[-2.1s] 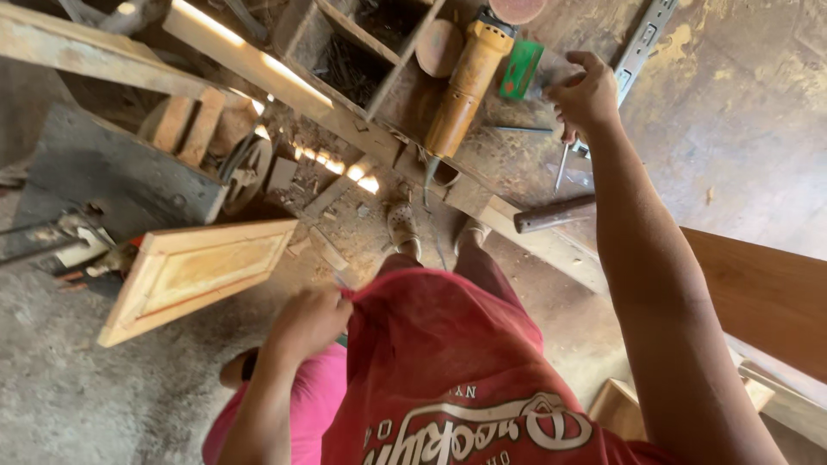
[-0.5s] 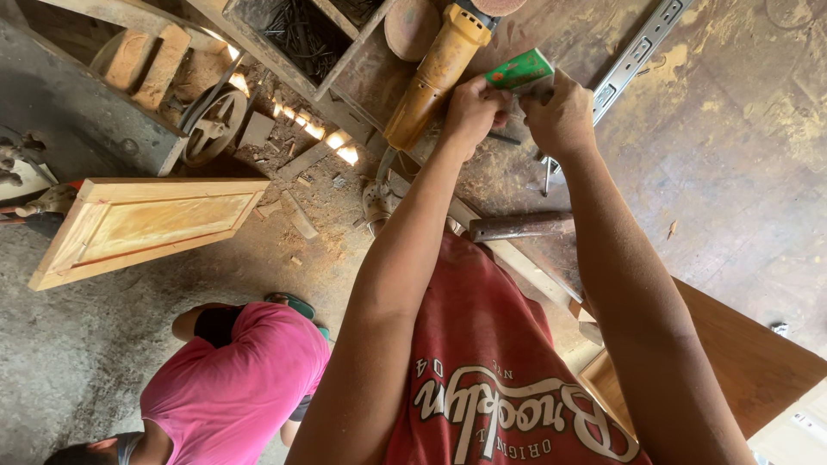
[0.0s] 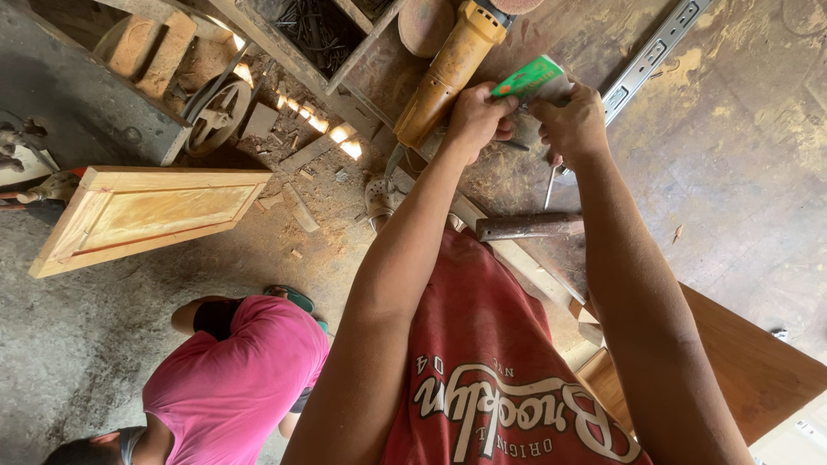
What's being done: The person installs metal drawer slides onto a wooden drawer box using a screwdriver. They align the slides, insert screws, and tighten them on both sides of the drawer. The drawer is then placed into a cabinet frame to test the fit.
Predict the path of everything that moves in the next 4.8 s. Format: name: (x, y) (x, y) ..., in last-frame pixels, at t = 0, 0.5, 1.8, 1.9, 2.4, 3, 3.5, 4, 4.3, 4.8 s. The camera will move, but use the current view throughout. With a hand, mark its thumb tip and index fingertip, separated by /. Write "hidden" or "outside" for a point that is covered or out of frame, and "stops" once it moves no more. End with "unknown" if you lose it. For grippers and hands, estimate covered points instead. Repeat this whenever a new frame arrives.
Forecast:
clear screw packet with green label: (536, 85) (537, 77) (662, 155) stops
red-handled screwdriver: (554, 165) (540, 164) (624, 446) (643, 458) outside outside outside outside stops
small dark screw: hidden hidden (570, 359) (599, 379) (667, 454) hidden hidden hidden hidden hidden
left hand: (514, 97)/(514, 96) (502, 98)/(502, 88) (566, 347)/(569, 351) (594, 370)/(599, 373) (667, 449)/(670, 449) outside (813, 425)/(825, 429) (800, 417)/(806, 413) stops
right hand: (532, 102)/(535, 104) (541, 99)/(541, 102) outside outside outside outside outside outside outside outside

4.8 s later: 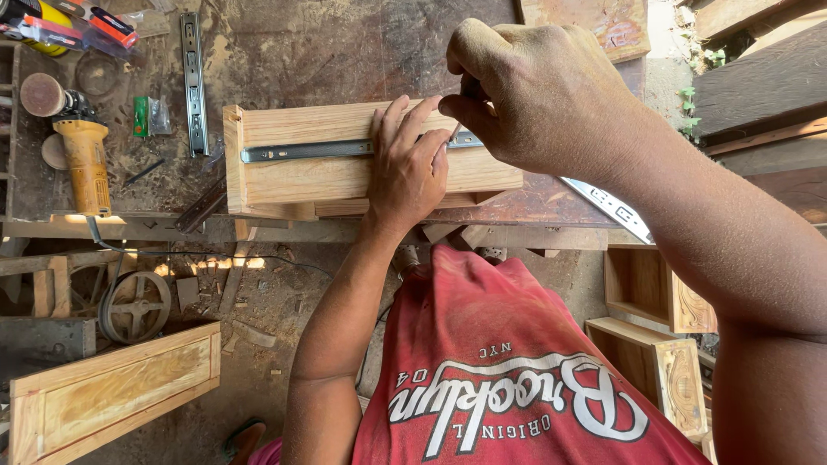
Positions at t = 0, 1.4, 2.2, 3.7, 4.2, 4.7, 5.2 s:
left hand: (442, 150)/(447, 137) (460, 135)/(455, 131) (464, 136)/(457, 126) (464, 128)/(453, 133) (464, 131)/(463, 122) (460, 132)/(460, 126) (464, 127)/(455, 121)
right hand: (448, 111)/(471, 71) (449, 146)/(478, 94) (442, 126)/(467, 77) (445, 141)/(428, 66) (453, 121)/(465, 102) (438, 112)/(408, 71) (444, 123)/(449, 49)

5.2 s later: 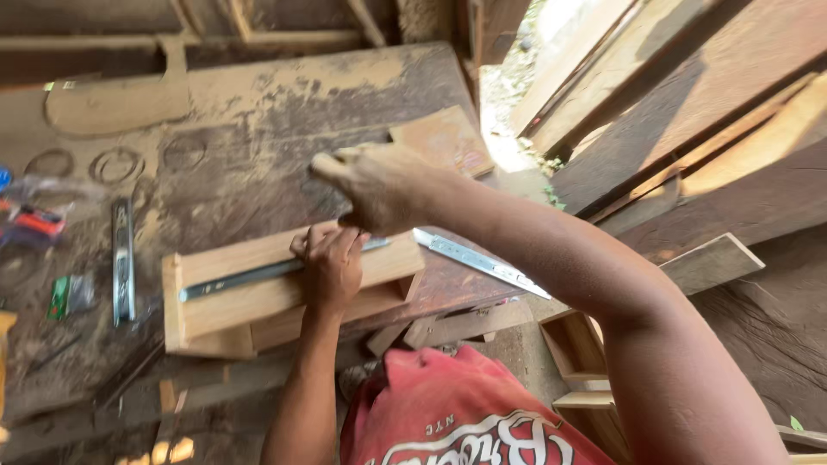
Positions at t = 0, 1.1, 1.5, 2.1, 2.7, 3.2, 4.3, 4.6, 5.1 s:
left hand: (368, 234)/(360, 232) (369, 244)/(357, 239) (387, 187)/(373, 153) (333, 201)/(319, 165) (380, 220)/(367, 173) (364, 253)/(355, 245) (364, 257)/(358, 249) (366, 257)/(361, 247) (363, 259)/(364, 242)
right hand: (349, 228)/(342, 181) (343, 229)/(358, 206) (321, 265)/(290, 167) (305, 280)/(268, 190) (349, 259)/(290, 184) (335, 242)/(343, 212) (339, 241)/(343, 220) (345, 233)/(326, 219) (364, 232)/(367, 215)

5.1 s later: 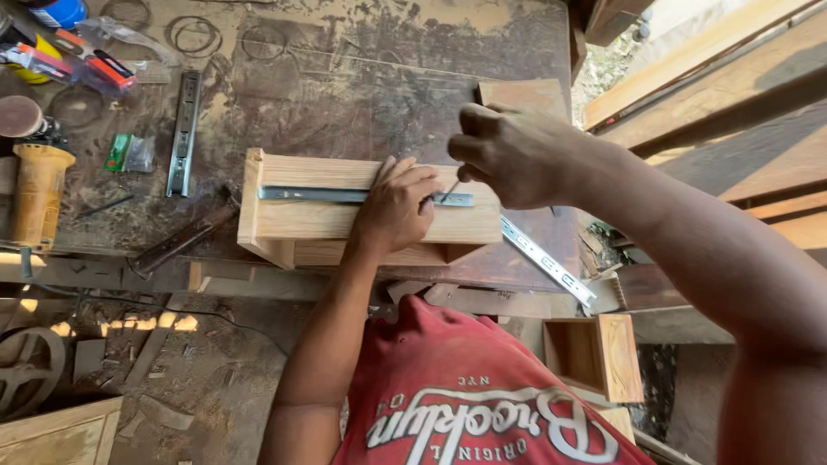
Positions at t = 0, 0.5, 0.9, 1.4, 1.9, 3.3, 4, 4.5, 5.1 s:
red-handled screwdriver: (460, 180) (461, 192) (432, 187) (403, 159) (410, 165) (534, 196) stops
silver metal drawer slide: (545, 262) (545, 262) (545, 262) (545, 262) (545, 262) (503, 249) (578, 227) (579, 217) (537, 211)
left hand: (432, 208)/(439, 192) (438, 211)/(441, 199) (434, 208)/(436, 201) (426, 205)/(425, 203) (422, 203)/(423, 202) (427, 211)/(421, 193) (448, 219)/(449, 197) (464, 223)/(459, 206) (420, 222)/(417, 204)
right hand: (460, 182)/(467, 166) (477, 191)/(499, 179) (461, 182)/(475, 176) (427, 179)/(450, 160) (449, 185)/(464, 172) (503, 260)/(507, 246) (570, 245)/(554, 210) (559, 234)/(539, 199) (491, 225)/(477, 204)

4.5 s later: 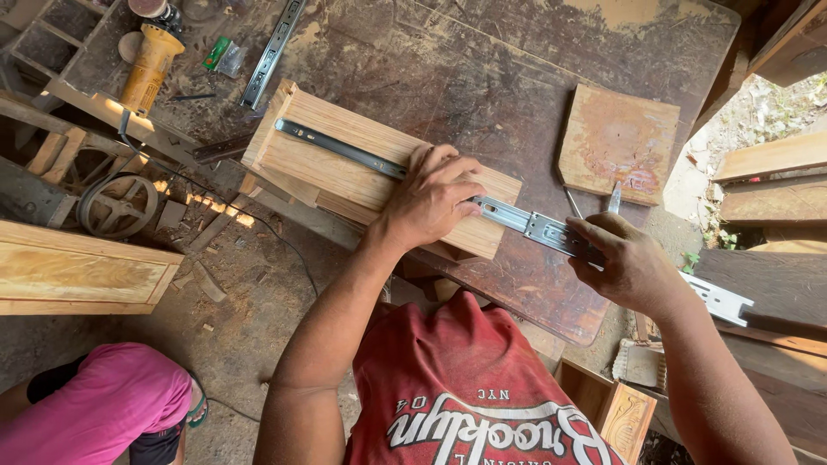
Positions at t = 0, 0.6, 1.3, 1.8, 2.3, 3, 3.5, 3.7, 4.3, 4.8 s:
light wooden drawer box: (381, 174) (384, 175) (379, 173) (373, 169) (376, 170) (429, 193) (423, 216) (421, 212) (459, 191) (458, 139)
silver metal drawer slide: (607, 256) (547, 230) (473, 200) (366, 158) (385, 172) (443, 133) hidden hidden hidden hidden
left hand: (480, 216)/(482, 197) (436, 198)/(441, 180) (282, 104)/(295, 98) (284, 113)/(322, 133) (269, 128)/(302, 109) (327, 214)/(318, 230) (334, 229)/(325, 225) (301, 229)/(315, 236) (349, 230)/(345, 250) (305, 154)/(328, 160)
right hand: (574, 264)/(569, 220) (499, 227)/(491, 201) (435, 206)/(423, 174) (332, 166)/(322, 136) (377, 187)/(366, 145) (502, 248)/(506, 249) (506, 232)/(511, 234) (512, 250)/(510, 241) (560, 198)/(574, 192) (557, 122)/(566, 145)

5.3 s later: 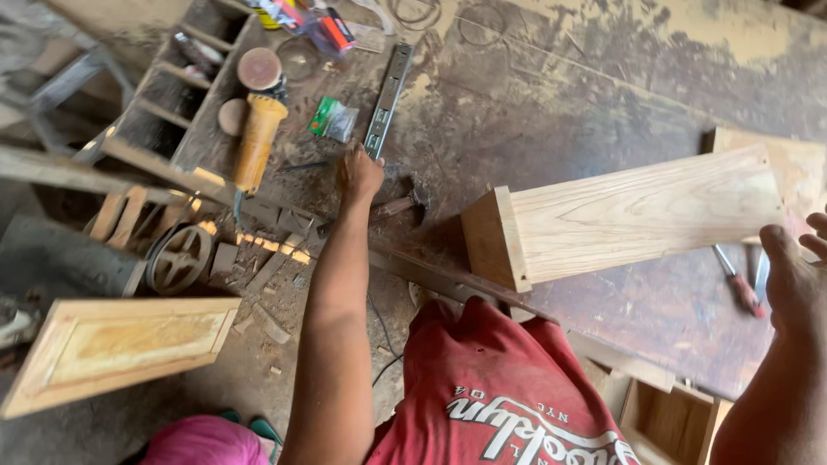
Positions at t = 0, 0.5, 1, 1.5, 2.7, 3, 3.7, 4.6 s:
light wooden drawer box: (623, 217) (623, 217) (623, 217) (623, 217) (658, 221) (657, 220) (645, 219) (638, 227)
silver metal drawer slide: (386, 106) (404, 79) (535, 252) (657, 292) (696, 203) (692, 198) (679, 182) (685, 183)
left hand: (382, 163)/(362, 154) (387, 121)/(393, 131) (445, 319)/(490, 322) (607, 353)/(605, 307) (535, 278)/(546, 239) (525, 276)/(545, 241) (529, 247)/(537, 246) (528, 245)/(542, 242)
right hand: (762, 238)/(823, 212) (704, 253)/(735, 236) (568, 276)/(553, 244) (682, 335)/(663, 318) (649, 239)/(626, 210) (654, 236)/(625, 203) (645, 230)/(618, 208) (653, 235)/(623, 204)

